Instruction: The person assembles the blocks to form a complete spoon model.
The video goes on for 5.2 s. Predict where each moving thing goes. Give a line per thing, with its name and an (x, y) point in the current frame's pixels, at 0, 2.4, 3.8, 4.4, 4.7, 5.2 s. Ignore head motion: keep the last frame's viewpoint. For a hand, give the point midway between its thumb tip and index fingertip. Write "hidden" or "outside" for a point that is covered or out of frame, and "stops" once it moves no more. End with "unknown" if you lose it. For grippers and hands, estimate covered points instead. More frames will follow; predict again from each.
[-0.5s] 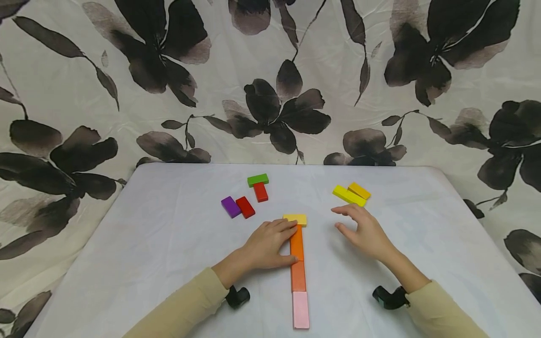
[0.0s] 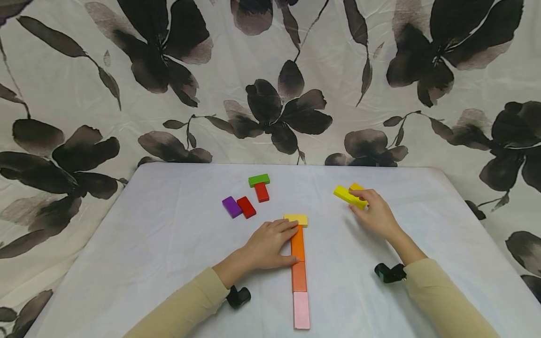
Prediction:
long yellow block: (350, 197) (342, 195) (299, 204) (296, 208) stops
right hand: (338, 200) (339, 197) (295, 203) (292, 206) stops

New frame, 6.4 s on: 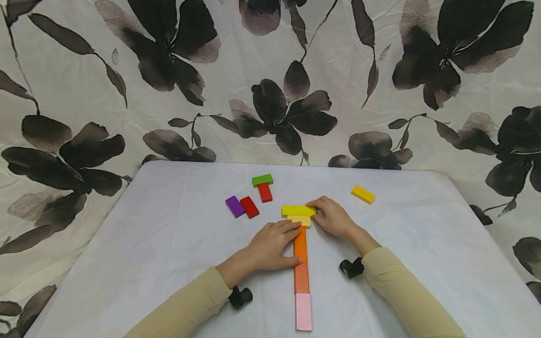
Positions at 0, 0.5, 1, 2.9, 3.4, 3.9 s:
short golden yellow block: (363, 194) (363, 194) (363, 194) (364, 194) (356, 192) (347, 190)
right hand: (297, 209) (299, 208) (316, 195) (354, 195) unknown

